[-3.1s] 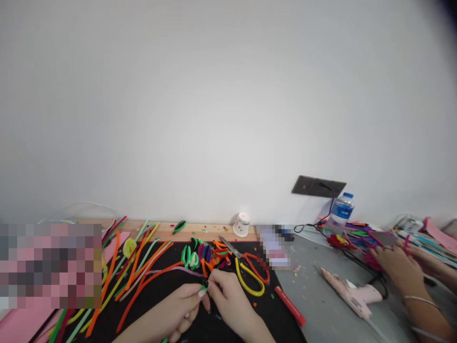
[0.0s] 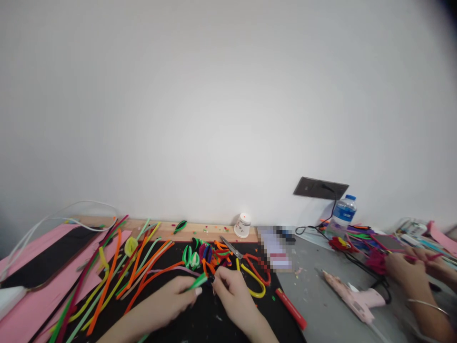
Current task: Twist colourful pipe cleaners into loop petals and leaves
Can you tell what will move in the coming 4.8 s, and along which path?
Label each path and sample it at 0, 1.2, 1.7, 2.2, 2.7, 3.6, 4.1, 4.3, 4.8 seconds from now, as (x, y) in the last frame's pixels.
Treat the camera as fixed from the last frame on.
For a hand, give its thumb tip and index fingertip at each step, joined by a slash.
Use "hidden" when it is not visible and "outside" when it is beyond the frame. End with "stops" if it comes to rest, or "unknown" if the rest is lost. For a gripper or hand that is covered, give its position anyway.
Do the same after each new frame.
green and mint pipe cleaner bunch: (179, 300) (132, 273) (137, 263) (148, 269) (160, 277) (178, 288) (172, 275) stops
cream pipe cleaner: (150, 260) (150, 260) (152, 252) (165, 260) (181, 270) (196, 286) (198, 257) (193, 253) (192, 253)
left hand: (202, 286)/(195, 298) (150, 260)/(146, 267) (153, 245)/(152, 249) unknown
right hand: (215, 279)/(219, 294) (219, 275)/(223, 291) (220, 275)/(222, 290) (219, 275)/(223, 290) (220, 273)/(224, 287) (214, 274)/(217, 283) (241, 256)/(238, 254) (249, 267)/(249, 253) (253, 267)/(255, 269)

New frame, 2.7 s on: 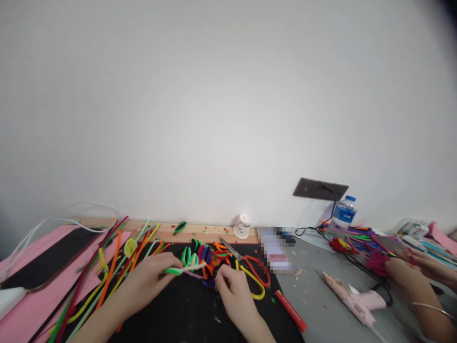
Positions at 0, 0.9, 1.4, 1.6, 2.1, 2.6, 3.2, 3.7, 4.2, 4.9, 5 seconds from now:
green and mint pipe cleaner bunch: (159, 278) (176, 289) (170, 277) (166, 275) (167, 275) (167, 277) stops
cream pipe cleaner: (179, 272) (193, 287) (196, 258) (192, 254) stops
scissors with red and yellow handles: (246, 265) (246, 265) (246, 265) (245, 265) (250, 266) (222, 270) (217, 275) stops
left hand: (177, 269)/(182, 274) (194, 285)/(197, 297) (191, 264)/(185, 283) (187, 261)/(186, 271) (186, 263)/(187, 262) (185, 263)/(187, 258) (184, 266)/(187, 260) stops
right hand: (219, 274)/(223, 289) (212, 276)/(215, 284) (239, 257)/(237, 256) (248, 269)/(248, 254) (252, 268)/(254, 270) (220, 280)/(225, 265) (220, 279)/(223, 269) (220, 280)/(222, 273) (219, 283)/(221, 276) stops

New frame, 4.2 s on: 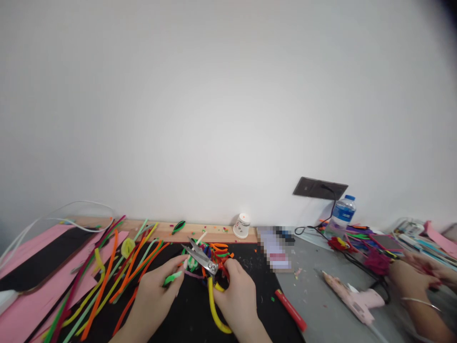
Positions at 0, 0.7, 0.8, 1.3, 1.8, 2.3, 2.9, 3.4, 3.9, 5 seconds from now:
green and mint pipe cleaner bunch: (169, 280) (168, 280) (168, 280) (169, 280) (183, 300) (183, 301) (166, 285) (193, 311) (193, 319) (184, 308)
cream pipe cleaner: (189, 254) (189, 255) (189, 255) (186, 259) (206, 275) (203, 289) (208, 295) stops
scissors with red and yellow handles: (217, 277) (216, 278) (216, 278) (230, 267) (251, 265) stops
left hand: (183, 269)/(187, 260) (182, 269)/(186, 258) (181, 269)/(186, 258) (182, 269)/(187, 259) (195, 288)/(207, 279) (197, 292)/(211, 288) (180, 252)/(185, 254) (208, 293)/(208, 310) (216, 296)/(209, 320) (202, 274)/(195, 299)
right hand: (220, 283)/(222, 277) (221, 283)/(220, 280) (221, 283)/(221, 280) (233, 272)/(233, 266) (250, 261)/(249, 255) (228, 266)/(230, 274) (229, 276)/(230, 276) (205, 286)/(208, 289) (205, 291)/(210, 293) (217, 278)/(219, 283)

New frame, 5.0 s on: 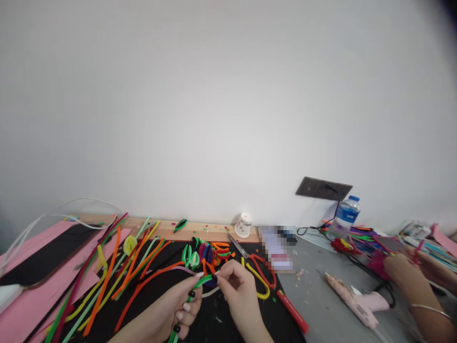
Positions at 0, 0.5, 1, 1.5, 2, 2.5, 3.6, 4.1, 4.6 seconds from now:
green and mint pipe cleaner bunch: (185, 307) (190, 284) (187, 288) (186, 287) (181, 286) (192, 281) (193, 304) (197, 304) (197, 302)
left hand: (203, 272)/(196, 297) (198, 266)/(194, 270) (200, 264)/(196, 265) (197, 262)/(196, 261) (191, 257)/(188, 253) (205, 274)/(202, 252) unknown
right hand: (218, 277)/(220, 282) (196, 302)/(189, 310) (190, 305)/(185, 316) (190, 307)/(186, 318) (198, 299)/(193, 310) (212, 278)/(210, 282) (197, 310)/(195, 303) (197, 317)/(191, 310) (195, 311)/(193, 307)

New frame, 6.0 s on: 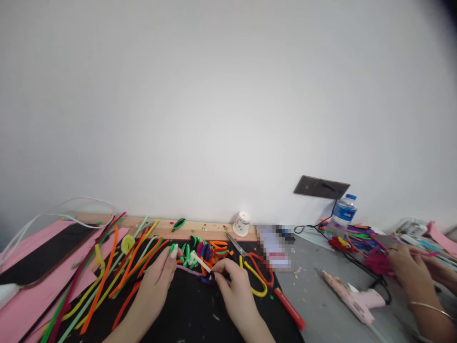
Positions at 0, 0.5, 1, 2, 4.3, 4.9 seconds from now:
green and mint pipe cleaner bunch: hidden hidden hidden (187, 283) (177, 271) (179, 273)
cream pipe cleaner: (204, 264) (203, 271) (204, 271) (191, 279) (182, 268) (185, 272)
right hand: (219, 276)/(213, 278) (216, 277)/(209, 278) (215, 278)/(208, 279) (207, 288)/(204, 284) (208, 275)/(212, 285) (213, 281)/(216, 290)

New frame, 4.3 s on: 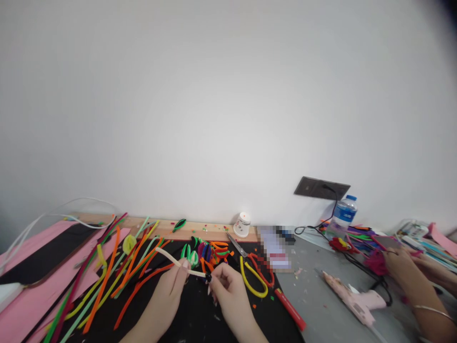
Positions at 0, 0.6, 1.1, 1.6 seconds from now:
green and mint pipe cleaner bunch: (179, 272) (181, 273) (182, 275) (193, 301)
cream pipe cleaner: (184, 269) (187, 273) (187, 274) (201, 303)
right hand: (209, 276)/(213, 286) (213, 281)/(217, 291) (205, 288)/(207, 281) (207, 278)/(212, 284)

